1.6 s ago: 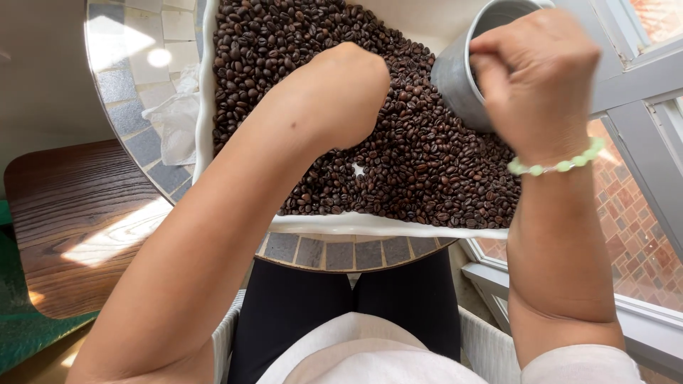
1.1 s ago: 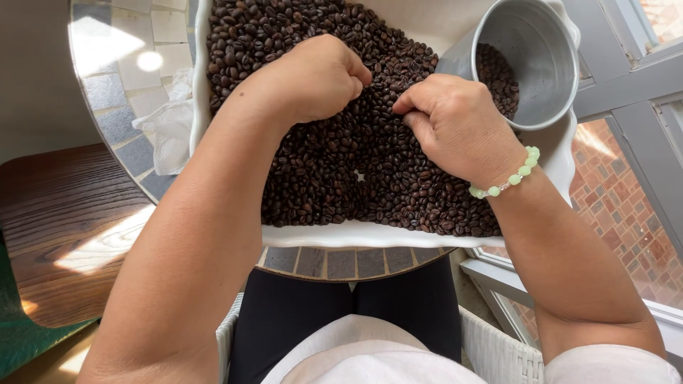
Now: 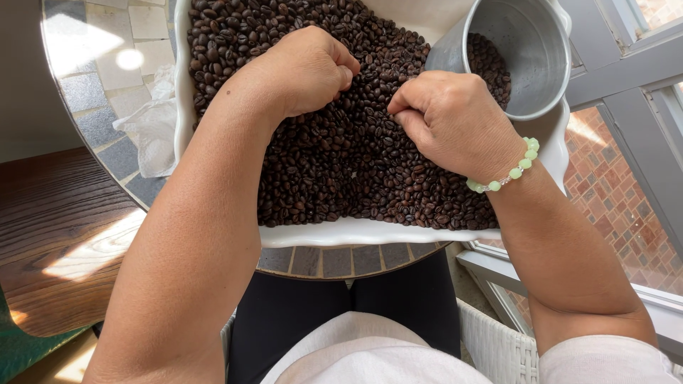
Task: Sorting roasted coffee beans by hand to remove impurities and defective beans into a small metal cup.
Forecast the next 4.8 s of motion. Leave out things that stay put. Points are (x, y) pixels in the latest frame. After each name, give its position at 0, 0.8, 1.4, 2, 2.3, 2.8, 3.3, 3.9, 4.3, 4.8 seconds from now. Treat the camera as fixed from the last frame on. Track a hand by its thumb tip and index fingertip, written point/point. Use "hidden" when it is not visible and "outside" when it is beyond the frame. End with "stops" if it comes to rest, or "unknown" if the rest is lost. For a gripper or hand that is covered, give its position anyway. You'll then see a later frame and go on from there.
pile of roasted coffee beans: (350, 132) (351, 133) (354, 120) (341, 124) stops
left hand: (345, 78)/(360, 77) (347, 63)/(358, 64) outside/(324, 60) outside/(320, 63) outside/(317, 72) outside/(312, 71) outside/(329, 84) outside/(324, 84) outside/(324, 83) outside/(330, 83)
right hand: (400, 111)/(397, 111) (398, 132)/(388, 133) (385, 66)/(368, 24) (384, 133)/(349, 123) (378, 86)/(347, 76) (376, 103)/(355, 83) (375, 108)/(350, 86) (370, 108)/(350, 89) (374, 105)/(354, 86) (380, 102)/(355, 85)

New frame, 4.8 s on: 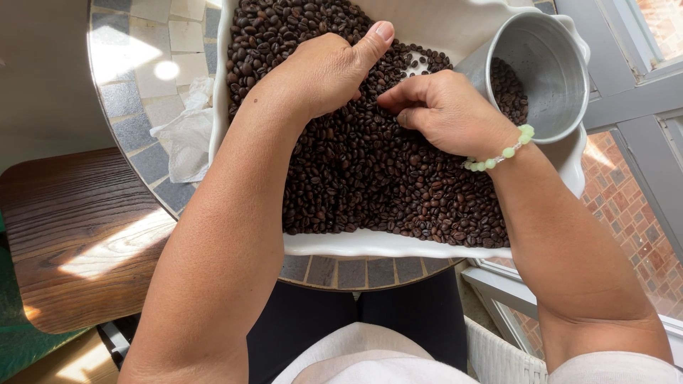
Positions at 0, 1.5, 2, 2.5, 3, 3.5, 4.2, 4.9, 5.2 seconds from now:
left hand: (390, 24)/(357, 101) (403, 40)/(346, 91) (393, 27)/(345, 92) (394, 32)/(342, 94) (396, 37)/(346, 96) (397, 39)/(345, 98) (391, 15)/(341, 76) (385, 10)/(335, 71) (384, 6)/(336, 75)
right hand: (402, 120)/(378, 103) (421, 89)/(392, 40) (400, 116)/(377, 99) (395, 117)/(382, 118) (400, 136)/(363, 123) (415, 146)/(369, 117) (418, 87)/(397, 43) (405, 151)/(383, 140) (406, 103)/(390, 95)

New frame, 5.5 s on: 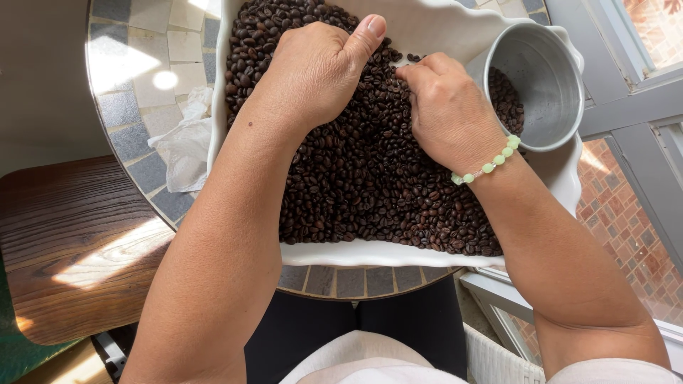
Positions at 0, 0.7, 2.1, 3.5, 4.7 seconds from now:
pile of roasted coffee beans: (366, 149) (367, 149) (366, 148) (381, 144) (362, 147)
left hand: (380, 21)/(337, 86) (383, 22)/(343, 87) (363, 45)/(340, 77) (365, 82)/(350, 115) (338, 105)/(355, 103)
right hand: (416, 83)/(398, 69) (426, 84)/(400, 70) (384, 89)/(387, 93) (524, 81)/(510, 65) (361, 205)/(331, 152)

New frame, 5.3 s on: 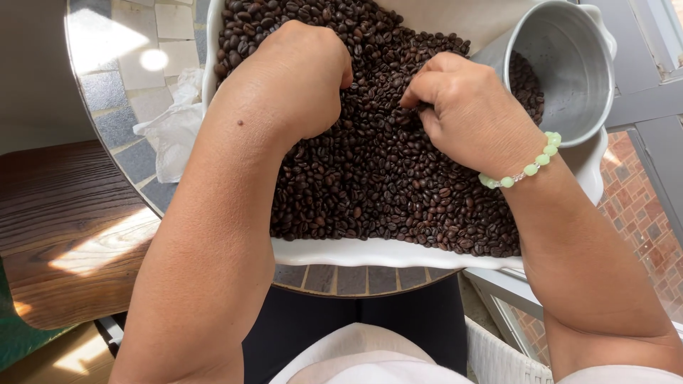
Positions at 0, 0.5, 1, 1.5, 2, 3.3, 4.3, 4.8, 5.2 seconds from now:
left hand: (314, 93)/(349, 91) (327, 99)/(348, 93) (322, 97)/(348, 93) (317, 93)/(343, 102) (317, 96)/(345, 98) (317, 93)/(351, 93) (315, 100)/(339, 107) (325, 102)/(355, 110) (322, 141)/(354, 160)
right hand: (430, 106)/(408, 105) (357, 123)/(346, 110) (372, 130)/(356, 118) (364, 127)/(368, 123) (370, 130)/(373, 127) (404, 121)/(395, 111) (426, 174)/(398, 178) (427, 165)/(398, 159) (381, 167)/(367, 171)

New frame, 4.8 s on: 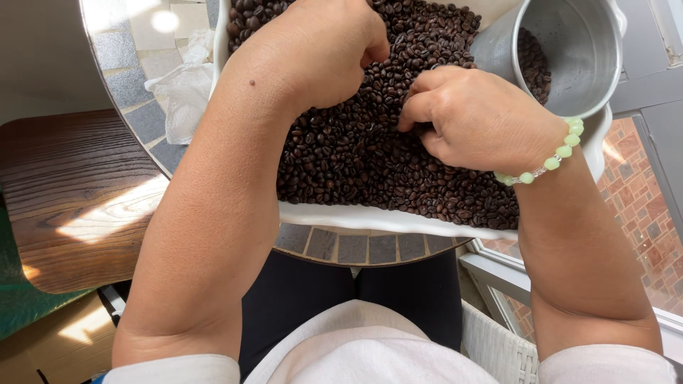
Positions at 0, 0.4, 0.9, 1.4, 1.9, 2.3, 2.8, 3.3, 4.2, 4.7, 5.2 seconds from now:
left hand: (333, 67)/(362, 78) (330, 102)/(360, 125) (327, 93)/(357, 95) (323, 83)/(350, 87) (323, 80)/(351, 87) (324, 82)/(354, 87) (314, 89)/(354, 93) (309, 86)/(357, 86) (311, 82)/(353, 74) (311, 80)/(350, 63) (302, 82)/(347, 72)
right hand: (432, 136)/(403, 130) (386, 132)/(372, 135) (371, 164)/(360, 172) (413, 94)/(395, 102) (355, 131)/(338, 119) (363, 120)/(348, 116) (342, 136)/(351, 130) (515, 45)/(508, 41) (371, 115)/(353, 67) (413, 168)/(395, 157) (430, 34)/(409, 9)

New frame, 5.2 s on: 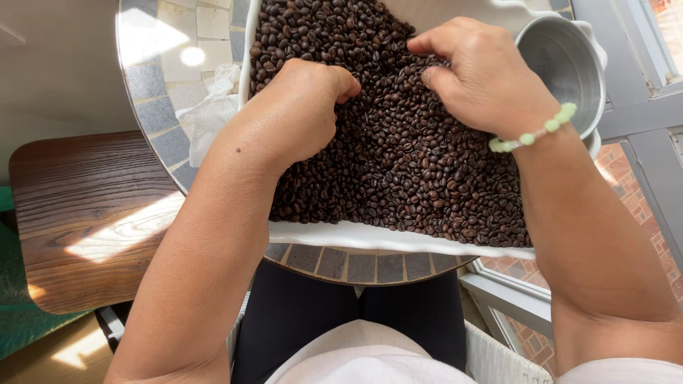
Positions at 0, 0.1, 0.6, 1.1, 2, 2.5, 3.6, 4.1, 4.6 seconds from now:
left hand: (316, 110)/(356, 101) (318, 109)/(358, 95) (314, 109)/(353, 73) (314, 104)/(349, 71) (312, 110)/(351, 83) (309, 109)/(352, 85) (314, 112)/(354, 103) (313, 120)/(340, 122) (326, 114)/(334, 115)
right hand: (432, 69)/(412, 47) (428, 60)/(405, 29) (406, 81)/(384, 44) (359, 183)/(356, 126) (436, 62)/(417, 65) (420, 69)/(402, 72) (367, 97)/(352, 80) (405, 71)/(398, 63) (397, 64)/(374, 15)

